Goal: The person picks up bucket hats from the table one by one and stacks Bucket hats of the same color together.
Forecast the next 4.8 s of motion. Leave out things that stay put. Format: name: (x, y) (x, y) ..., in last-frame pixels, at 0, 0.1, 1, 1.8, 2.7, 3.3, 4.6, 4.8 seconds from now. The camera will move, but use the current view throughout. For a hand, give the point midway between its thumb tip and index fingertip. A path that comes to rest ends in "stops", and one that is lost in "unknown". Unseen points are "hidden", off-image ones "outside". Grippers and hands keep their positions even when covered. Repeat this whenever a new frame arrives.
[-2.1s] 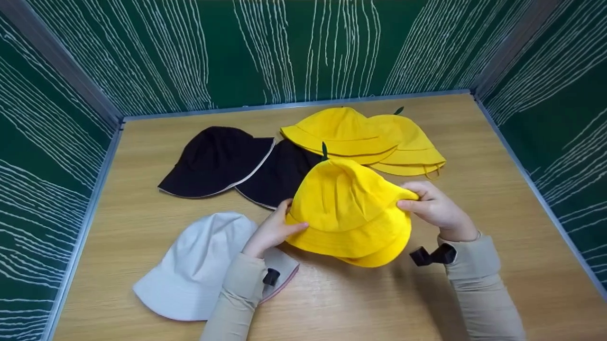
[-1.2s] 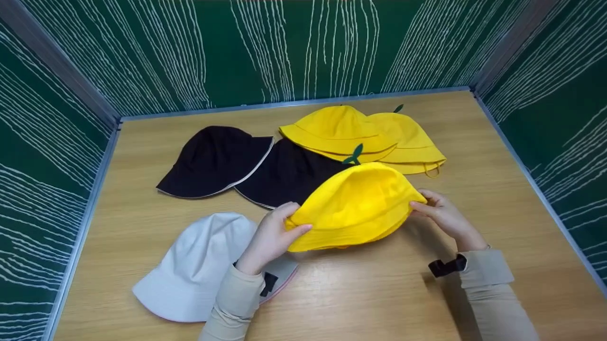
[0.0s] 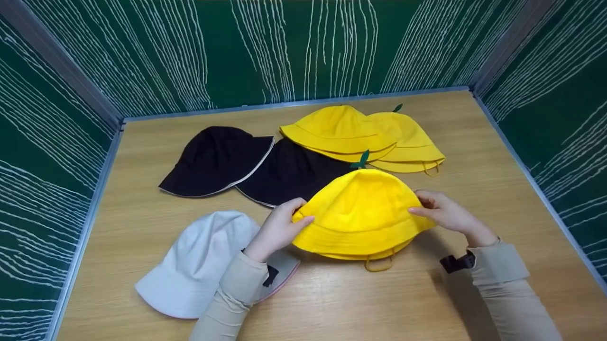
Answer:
yellow bucket hat with sprout: (361, 214) (364, 217) (367, 239) (377, 238) (378, 238) (368, 239) stops
left hand: (325, 213) (326, 214) (326, 230) (334, 231) (335, 227) (324, 243) (318, 245) (318, 246)
right hand: (416, 204) (417, 207) (416, 225) (424, 221) (423, 218) (417, 208) (397, 145) (396, 149)

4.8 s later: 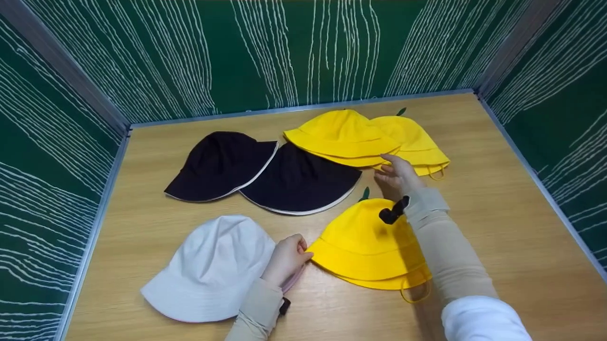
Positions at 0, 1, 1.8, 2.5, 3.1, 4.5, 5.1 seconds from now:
yellow bucket hat with sprout: (342, 136) (342, 135) (343, 133) (373, 127) (370, 143) (346, 200) (335, 220)
left hand: (321, 251) (321, 250) (322, 249) (322, 249) (311, 216) (325, 201) (335, 220)
right hand: (399, 153) (378, 149) (380, 142) (402, 130) (412, 145) (399, 194) (394, 183)

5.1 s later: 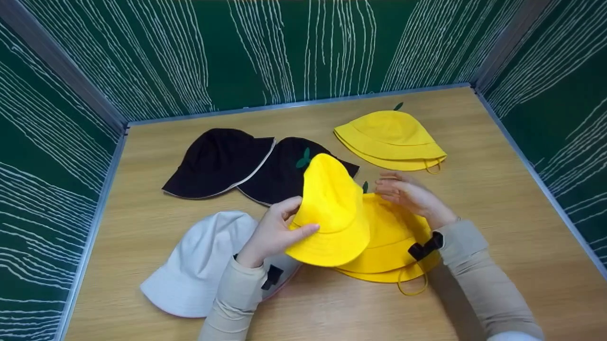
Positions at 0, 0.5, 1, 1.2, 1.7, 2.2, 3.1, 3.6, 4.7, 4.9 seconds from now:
yellow bucket hat with sprout: (331, 212) (340, 224) (345, 216) (356, 213) (375, 222) (383, 229) stops
left hand: (331, 213) (340, 227) (325, 218) (324, 210) (338, 214) (343, 215) (343, 225) (337, 229) (340, 232) (343, 239)
right hand: (391, 177) (372, 191) (391, 198) (403, 199) (420, 208) (425, 213) (427, 219) (427, 220) stops

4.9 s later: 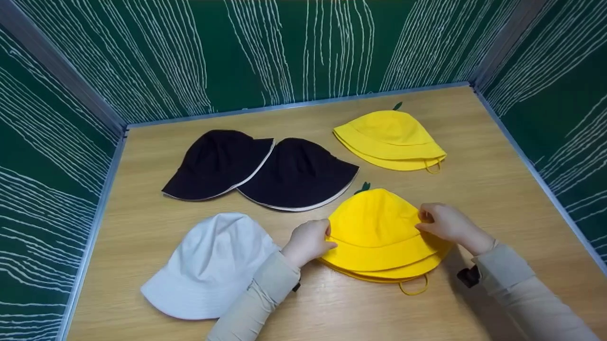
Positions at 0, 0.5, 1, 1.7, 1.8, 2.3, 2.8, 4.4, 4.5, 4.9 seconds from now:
yellow bucket hat with sprout: (391, 140) (391, 140) (391, 140) (391, 140) (391, 140) (388, 140) (390, 140) hidden hidden (381, 163)
left hand: (344, 239) (346, 242) (334, 245) (330, 246) (329, 245) (328, 243) (329, 244) (327, 236) (324, 229) (303, 198)
right hand: (431, 221) (430, 222) (430, 211) (453, 147) (452, 143) (457, 148) (447, 147) unknown

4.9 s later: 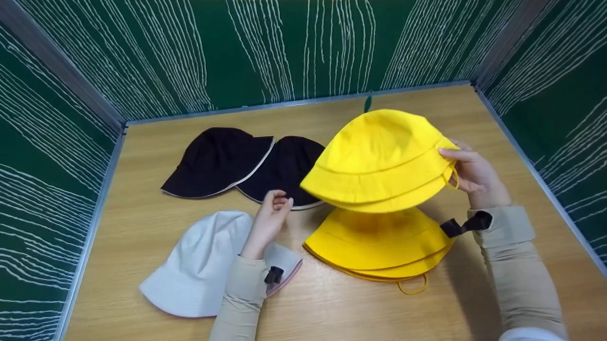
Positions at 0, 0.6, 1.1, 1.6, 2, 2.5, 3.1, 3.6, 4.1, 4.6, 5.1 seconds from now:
yellow bucket hat with sprout: (381, 161) (372, 195) (368, 196) (369, 204) (378, 215) (386, 229) (384, 234) (385, 233) (382, 235) stops
left hand: (302, 197) (326, 208) (324, 205) (328, 206) (337, 212) (345, 221) (342, 226) (345, 227) (342, 232) stops
right hand: (449, 147) (435, 170) (434, 175) (435, 190) (436, 202) (445, 220) (439, 226) (443, 225) (441, 228) (442, 228) (447, 230)

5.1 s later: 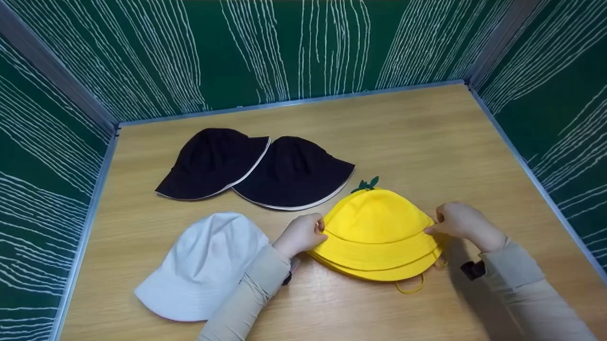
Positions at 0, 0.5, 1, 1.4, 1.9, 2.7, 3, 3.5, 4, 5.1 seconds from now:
yellow bucket hat with sprout: (377, 234) (373, 234) (363, 240) stops
black bucket hat with cream trim: (294, 173) (294, 173) (294, 173) (294, 173) (294, 173) (294, 173) (289, 175) (288, 177) (290, 179) (316, 192)
left hand: (336, 231) (327, 228) (308, 237) (302, 252) (301, 252) (302, 250) (301, 250) (302, 249) (303, 248) (273, 191)
right hand: (444, 229) (441, 227) (432, 225) (434, 221) (421, 154) (363, 156) (355, 163) (356, 170) (353, 147) (367, 114)

